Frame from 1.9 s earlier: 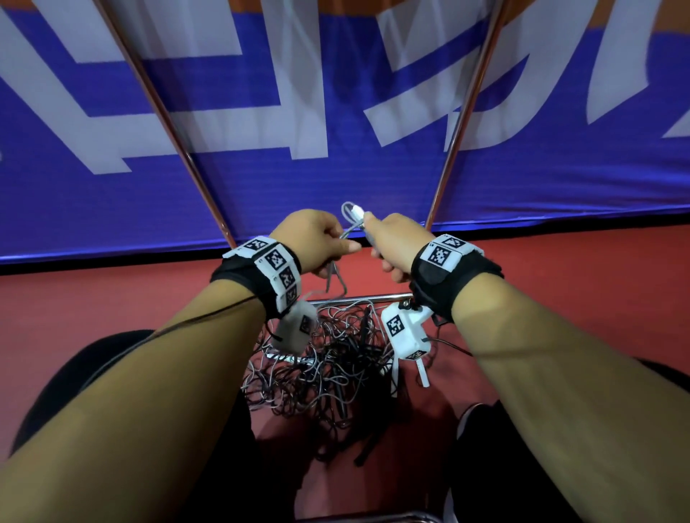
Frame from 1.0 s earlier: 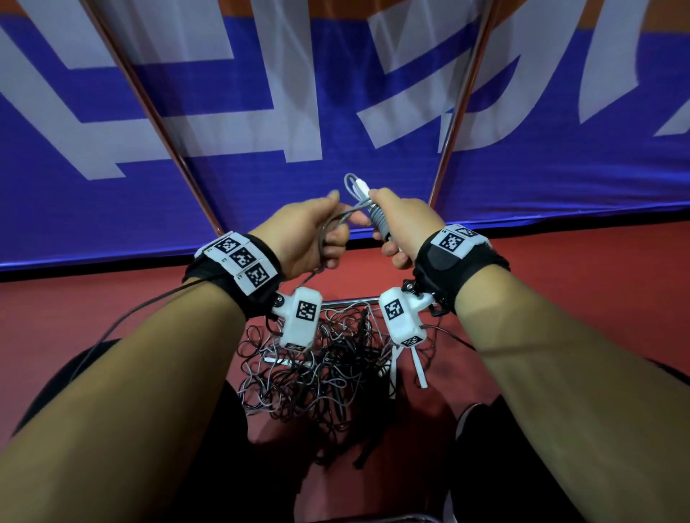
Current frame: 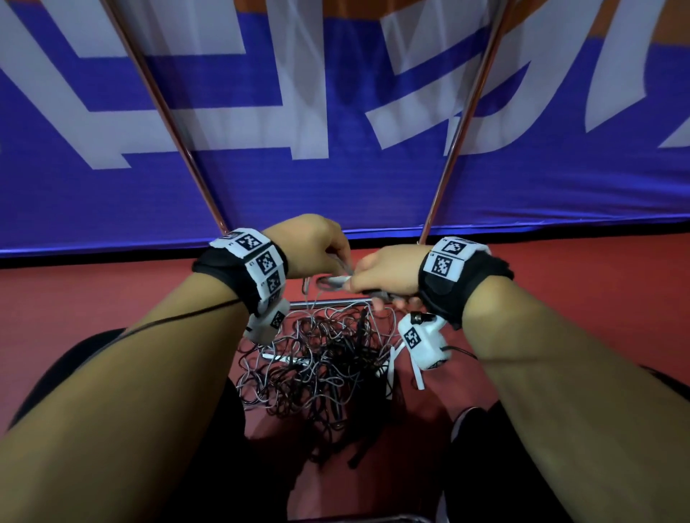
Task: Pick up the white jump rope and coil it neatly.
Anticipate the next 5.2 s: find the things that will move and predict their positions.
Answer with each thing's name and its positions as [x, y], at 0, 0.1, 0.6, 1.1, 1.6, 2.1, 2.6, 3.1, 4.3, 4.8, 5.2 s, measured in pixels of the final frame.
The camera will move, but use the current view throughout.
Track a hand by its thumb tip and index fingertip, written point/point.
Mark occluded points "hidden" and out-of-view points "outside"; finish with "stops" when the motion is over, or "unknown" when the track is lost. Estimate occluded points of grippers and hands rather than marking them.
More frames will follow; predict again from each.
white jump rope with grey cord: [356, 287] [360, 266] [361, 227] [377, 218] [365, 247] [362, 244] [365, 235] [369, 243] [376, 242] [368, 269] [372, 305]
left hand: [342, 267]/[350, 266] [341, 263]/[358, 257] [349, 228]/[341, 250] [354, 205]/[362, 225] [343, 253]/[340, 253] [351, 244]/[349, 243] [348, 247]/[343, 264] [353, 256]/[348, 256] [365, 246]/[363, 257] [338, 267]/[336, 264] [351, 269]/[346, 267]
right hand: [346, 286]/[358, 294] [356, 270]/[376, 282] [359, 204]/[373, 240] [374, 186]/[377, 216] [346, 220]/[347, 252] [359, 240]/[378, 256] [360, 204]/[361, 226] [350, 213]/[354, 250] [357, 203]/[364, 240] [337, 239]/[352, 281] [339, 289]/[375, 312]

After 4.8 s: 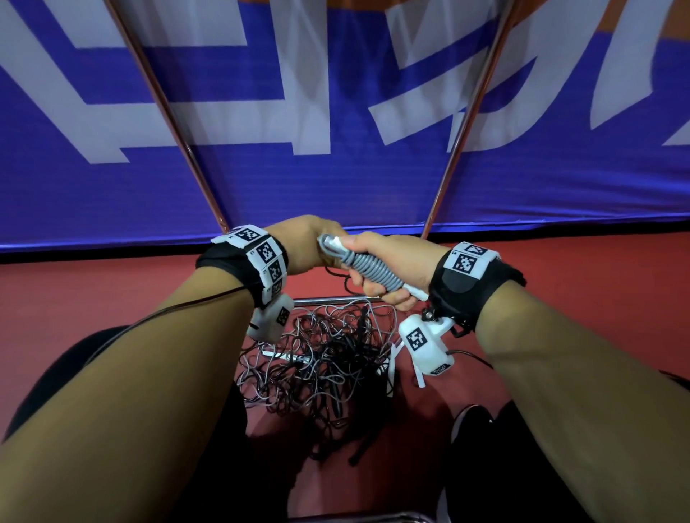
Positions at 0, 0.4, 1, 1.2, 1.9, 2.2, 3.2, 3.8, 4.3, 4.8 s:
white jump rope with grey cord: [372, 267] [376, 304] [386, 253] [385, 250] [370, 312] [381, 287] [379, 262] [381, 262] [379, 265] [378, 269]
left hand: [341, 265]/[340, 262] [354, 267]/[349, 265] [366, 256]/[348, 256] [369, 252]/[354, 272] [341, 277]/[339, 272] [356, 251]/[370, 248] [350, 216]/[348, 211] [356, 226]/[359, 222] [359, 224]/[359, 228] [356, 228]/[360, 231]
right hand: [341, 237]/[356, 279] [343, 287]/[379, 311] [363, 224]/[368, 245] [364, 209]/[368, 249] [329, 294]/[360, 320] [358, 262]/[363, 275] [367, 219]/[362, 223] [369, 217]/[363, 220] [367, 224]/[357, 226] [363, 228]/[354, 240]

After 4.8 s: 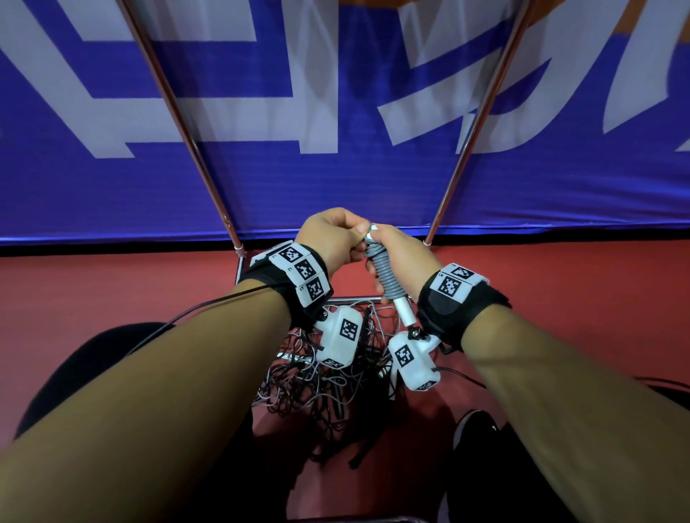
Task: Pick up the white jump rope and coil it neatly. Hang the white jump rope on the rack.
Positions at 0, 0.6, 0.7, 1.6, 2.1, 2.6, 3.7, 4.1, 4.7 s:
white jump rope with grey cord: [385, 272] [383, 262] [388, 268] [378, 274] [313, 230] [185, 12] outside stops
second white jump rope with grey cord: [419, 372] [419, 372] [419, 372] [419, 372] [419, 372] [419, 372] [419, 372] [419, 372] [399, 337]
left hand: [363, 230]/[367, 232] [362, 204]/[363, 210] [365, 212]/[359, 208] [358, 204]/[362, 192] [310, 166]/[307, 154] outside outside [297, 188]/[300, 192] [352, 343]/[353, 352]
right hand: [370, 230]/[361, 241] [362, 219]/[357, 220] [365, 218]/[361, 223] [350, 242]/[364, 248] [319, 199]/[320, 189] outside outside [328, 210]/[325, 215] [398, 345]/[415, 336]

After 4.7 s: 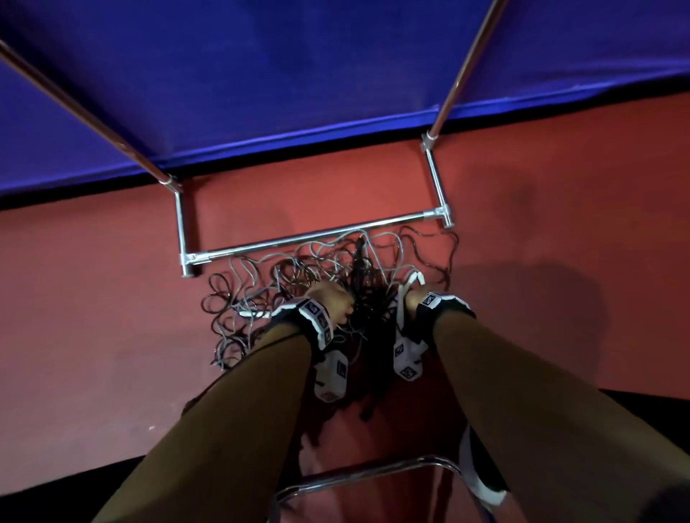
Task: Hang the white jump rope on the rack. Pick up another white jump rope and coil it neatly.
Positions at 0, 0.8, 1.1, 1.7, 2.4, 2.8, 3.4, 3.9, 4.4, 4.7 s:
second white jump rope with grey cord: [408, 285] [416, 279] [399, 271] [462, 362] [599, 504] hidden hidden outside hidden hidden
left hand: [347, 301]/[351, 311] [388, 305]/[384, 280] [372, 298]/[377, 295] outside/[343, 24] outside [267, 183]/[316, 154] [162, 44]/outside [344, 169]/[361, 196] [314, 171]/[353, 144] [370, 236]/[392, 239]
right hand: [407, 291]/[425, 273] [393, 287]/[393, 287] [378, 226]/[366, 226] [342, 198]/[333, 223] [391, 247]/[368, 229] outside [326, 165]/[302, 201] [433, 29]/[408, 58] outside/[354, 35] outside

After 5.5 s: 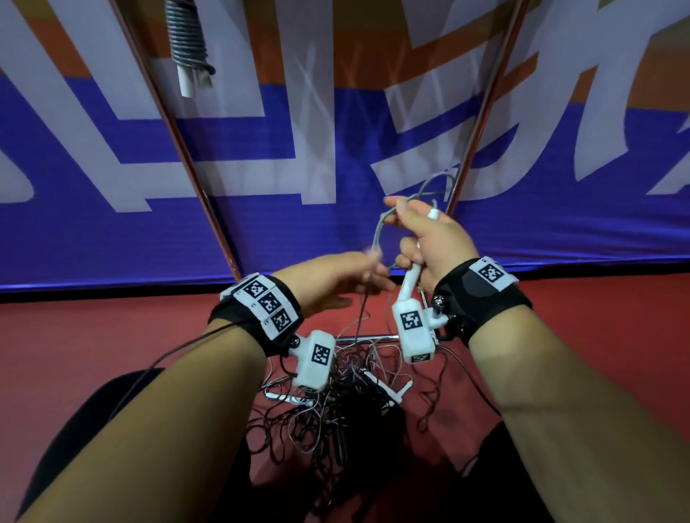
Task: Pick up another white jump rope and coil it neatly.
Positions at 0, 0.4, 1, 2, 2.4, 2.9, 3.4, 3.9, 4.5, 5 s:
second white jump rope with grey cord: [416, 262] [403, 302] [399, 265] [392, 290] [412, 290] [412, 289] [398, 270] [394, 304] [390, 285] [384, 308]
left hand: [382, 255]/[385, 279] [341, 208]/[345, 204] [360, 289]/[366, 297] [377, 282]/[372, 267] [349, 295]/[360, 278] [364, 290]/[336, 286] [377, 314]/[383, 295] [354, 217]/[359, 230] [382, 293]/[380, 285] [357, 280]/[383, 250]
right hand: [400, 205]/[384, 205] [371, 291]/[352, 290] [385, 215]/[368, 215] [368, 256]/[367, 267] [394, 244]/[389, 260] [392, 232]/[389, 257] [403, 206]/[395, 228] [373, 256]/[370, 271] [380, 232]/[373, 255] [362, 300]/[361, 298]

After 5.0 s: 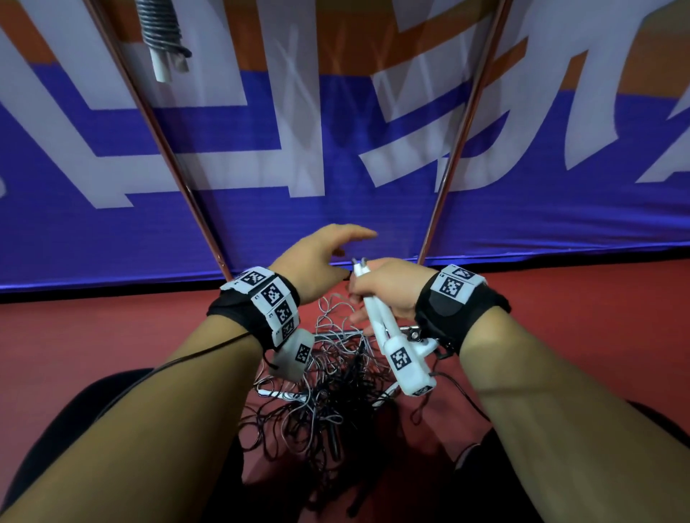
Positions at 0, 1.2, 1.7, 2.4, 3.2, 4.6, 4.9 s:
second white jump rope with grey cord: [373, 302] [364, 237] [368, 227] [364, 230] [410, 201] [341, 289] [355, 307]
left hand: [346, 274]/[372, 243] [338, 217]/[334, 226] [340, 224]/[354, 224] [358, 218]/[357, 223] [371, 295]/[378, 301] [326, 262]/[331, 249] [350, 284]/[362, 270]
right hand: [351, 295]/[350, 293] [368, 253]/[372, 263] [368, 246]/[371, 255] [356, 259]/[366, 245] [390, 210]/[387, 216] [359, 322]/[344, 296] [374, 332]/[388, 335]

